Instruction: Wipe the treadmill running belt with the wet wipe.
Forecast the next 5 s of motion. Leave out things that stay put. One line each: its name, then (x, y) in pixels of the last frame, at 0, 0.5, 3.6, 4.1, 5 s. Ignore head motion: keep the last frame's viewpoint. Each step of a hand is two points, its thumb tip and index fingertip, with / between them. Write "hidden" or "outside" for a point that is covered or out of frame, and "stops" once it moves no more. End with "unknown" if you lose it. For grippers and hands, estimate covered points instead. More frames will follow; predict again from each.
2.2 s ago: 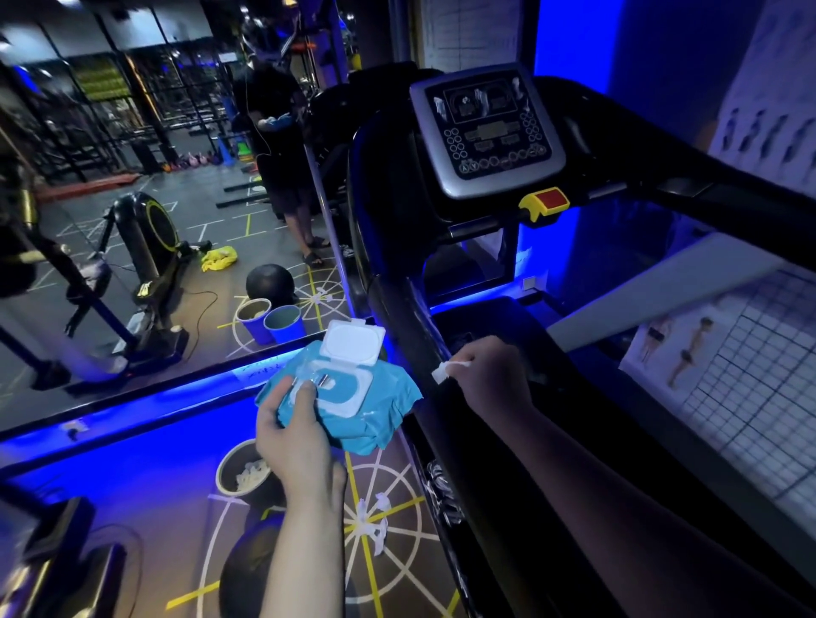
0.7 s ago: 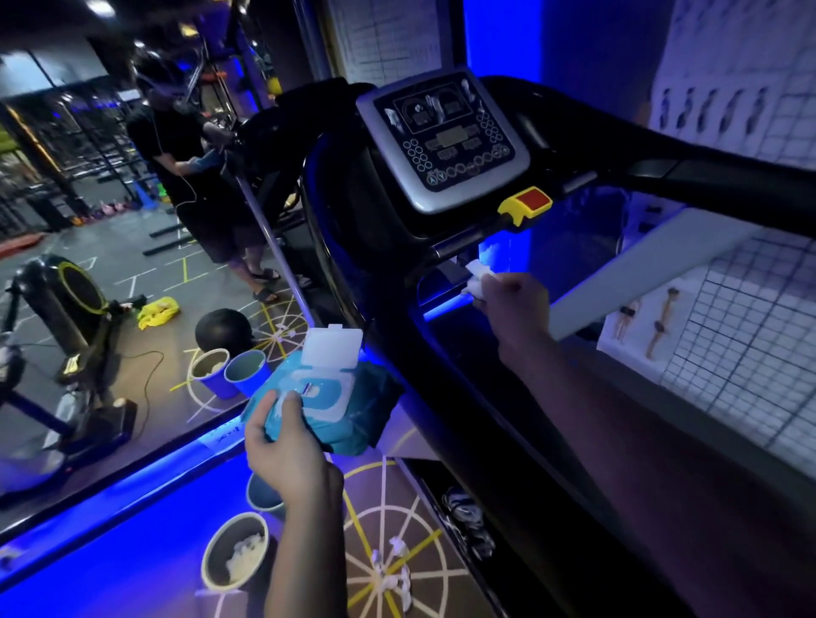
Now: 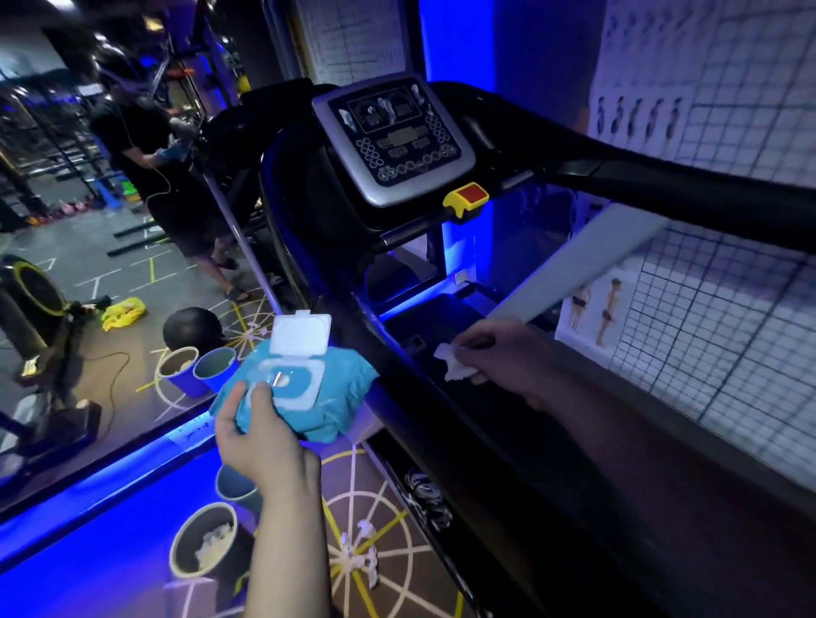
blue wet wipe pack: (300, 386) (387, 552) (448, 524) (448, 439) (442, 368)
white wet wipe: (454, 361) (674, 540) (439, 386) (405, 344) (359, 295)
left hand: (256, 385)/(238, 387) (328, 564)/(297, 555) (448, 567)/outside (444, 458)/(427, 499) (431, 383)/(428, 394)
right hand: (456, 351)/(455, 351) (676, 541)/(679, 535) (453, 384)/(444, 385) (409, 342)/(406, 340) (372, 293)/(361, 292)

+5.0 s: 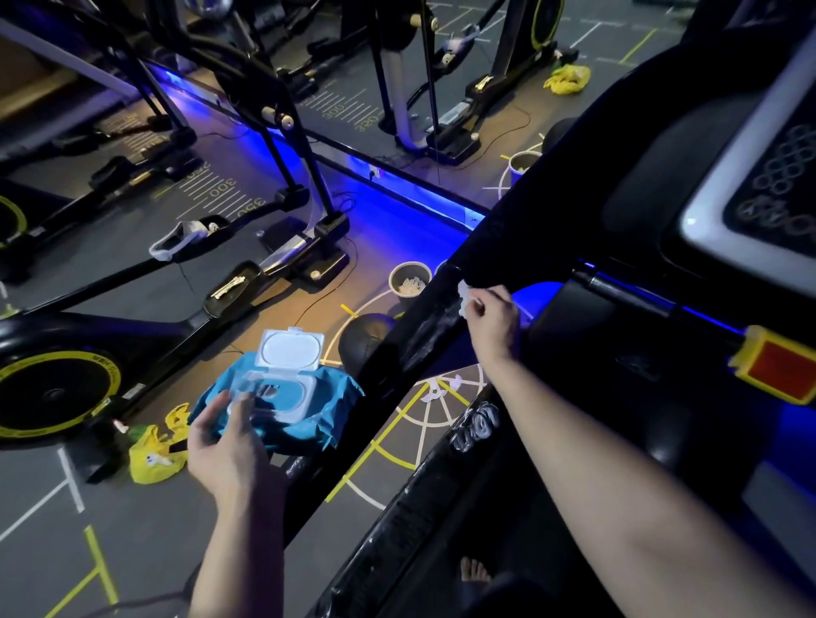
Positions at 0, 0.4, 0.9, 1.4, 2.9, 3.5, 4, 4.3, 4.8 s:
blue wet wipe pack: (283, 398) (281, 400) (296, 406) (287, 434) outside outside outside outside outside
white wet wipe: (464, 298) (471, 295) (461, 379) (448, 389) hidden hidden hidden hidden hidden
left hand: (249, 392)/(225, 392) (244, 396)/(222, 394) (259, 398)/(239, 395) (249, 424)/(231, 421) outside/(148, 573) outside outside outside outside
right hand: (475, 308)/(470, 298) (480, 305)/(475, 297) (469, 381)/(471, 379) (460, 419)/(444, 399) outside outside outside outside outside/(349, 607)

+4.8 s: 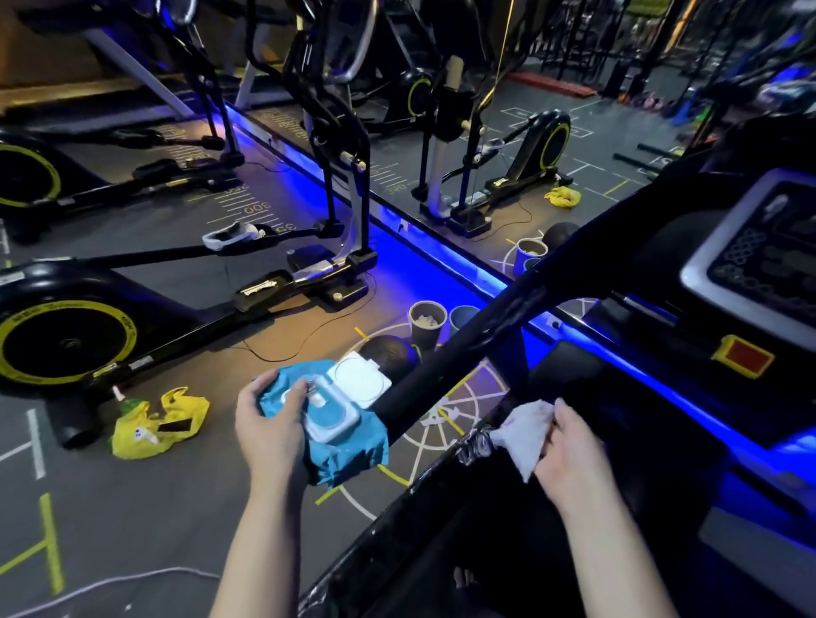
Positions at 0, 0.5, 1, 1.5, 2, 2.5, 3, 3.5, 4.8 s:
blue wet wipe pack: (326, 415) (334, 407) (297, 455) (278, 468) (298, 468) (289, 475) (291, 471) (311, 455) (370, 389)
white wet wipe: (524, 433) (479, 375) (420, 425) (390, 443) (390, 448) (431, 400) (422, 405) (418, 418) (444, 376)
left hand: (299, 377)/(276, 370) (301, 371)/(274, 366) (262, 426)/(231, 425) (250, 431)/(217, 426) (279, 427)/(251, 421) (269, 432)/(244, 425) (273, 427)/(252, 420) (293, 412)/(268, 403) (352, 351)/(323, 346)
right hand: (540, 399)/(525, 406) (484, 387)/(474, 385) (414, 443)/(412, 449) (374, 429)/(369, 445) (377, 448)/(374, 445) (416, 392)/(429, 404) (407, 393)/(427, 404) (391, 423)/(411, 418) (447, 373)/(457, 360)

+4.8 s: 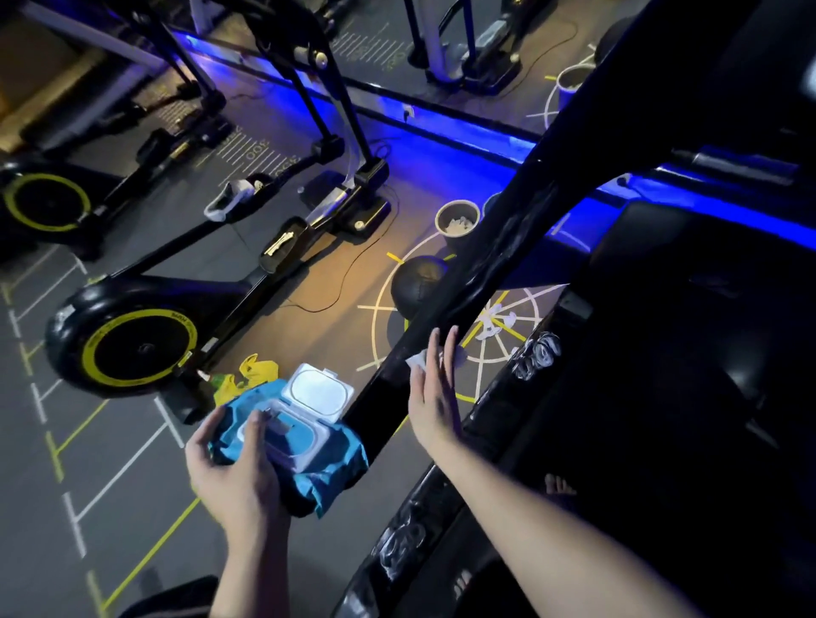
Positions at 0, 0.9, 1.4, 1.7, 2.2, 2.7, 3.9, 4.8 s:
blue wet wipe pack: (293, 440) (264, 508) (290, 487) (289, 467) (267, 499) (253, 523) (257, 514) (287, 493)
white wet wipe: (420, 362) (379, 407) (470, 296) (459, 356) (401, 419) (403, 404) (433, 340) (444, 315)
left hand: (248, 407)/(216, 406) (220, 470)/(187, 470) (251, 454)/(217, 447) (246, 440)/(209, 439) (215, 482)/(179, 486) (201, 505)/(165, 512) (206, 495)/(166, 502) (231, 476)/(195, 484)
right hand: (421, 359)/(436, 333) (379, 409)/(382, 416) (469, 298)/(471, 310) (460, 352)/(461, 366) (386, 403)/(397, 399) (398, 379)/(400, 378) (446, 345)/(444, 363) (456, 321)/(454, 336)

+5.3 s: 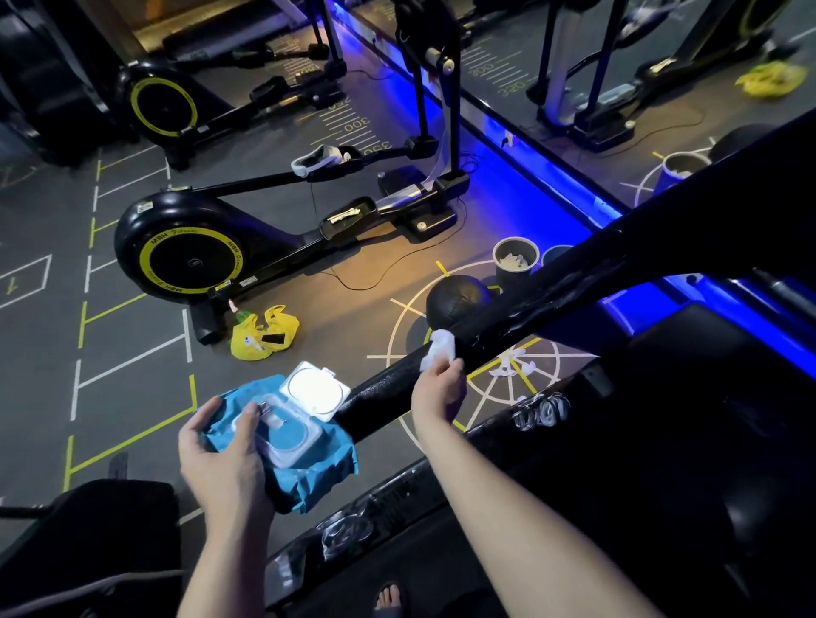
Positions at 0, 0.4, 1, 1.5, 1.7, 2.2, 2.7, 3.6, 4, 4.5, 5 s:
blue wet wipe pack: (287, 437) (286, 432) (291, 421) (302, 419) (303, 422) (315, 419) (362, 403) (376, 338) (384, 316) (391, 324) (393, 320)
white wet wipe: (439, 349) (502, 319) (471, 369) (419, 357) (427, 333) (499, 309) (476, 319) (463, 332) (480, 338) (469, 344) (513, 315)
left hand: (248, 402)/(217, 396) (249, 395)/(219, 388) (249, 387)/(220, 381) (261, 387)/(232, 382) (262, 388)/(233, 382) (278, 383)/(249, 377) (323, 371)/(296, 369) (356, 328)/(318, 333) (364, 314)/(341, 312) (382, 320)/(368, 303) (384, 319)/(370, 298)
right hand: (447, 363)/(441, 370) (515, 330)/(506, 339) (472, 368)/(464, 383) (397, 371)/(406, 382) (430, 354)/(436, 358) (508, 317)/(511, 328) (472, 320)/(477, 315) (464, 347)/(464, 328) (501, 354)/(491, 330) (466, 349)/(472, 349) (522, 318)/(526, 323)

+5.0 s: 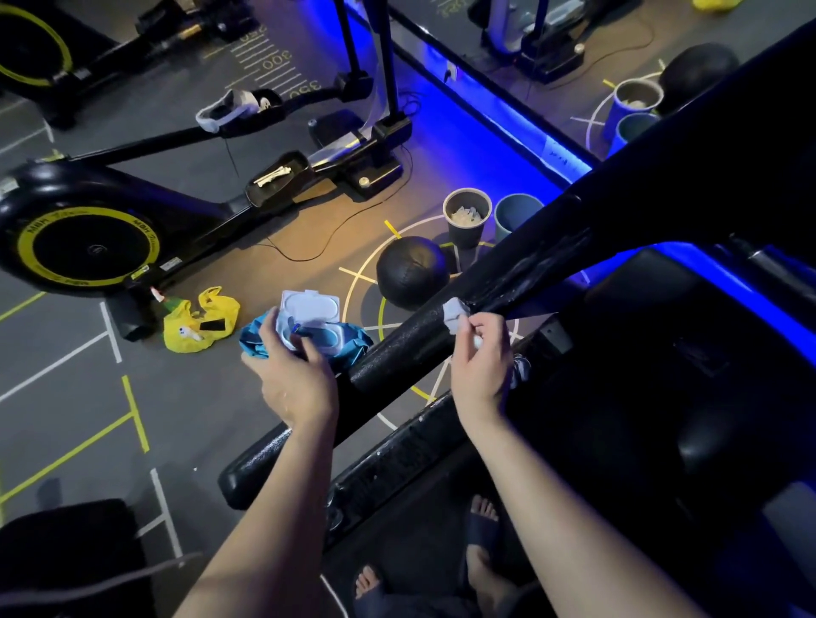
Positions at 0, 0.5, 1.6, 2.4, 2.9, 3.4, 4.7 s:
blue wet wipe pack: (310, 338) (311, 335) (315, 311) (347, 304) stops
white wet wipe: (458, 317) (462, 311) (430, 324) (511, 290) (573, 246) (529, 265) (534, 275)
left hand: (297, 339)/(275, 313) (300, 337)/(279, 314) (292, 319)/(257, 302) (331, 308)/(308, 294) stops
right hand: (468, 321)/(474, 326) (471, 325)/(468, 319) (430, 347)/(432, 340) (533, 298)/(523, 283) (599, 239)/(592, 225) (548, 276)/(543, 269) (533, 279)/(531, 275)

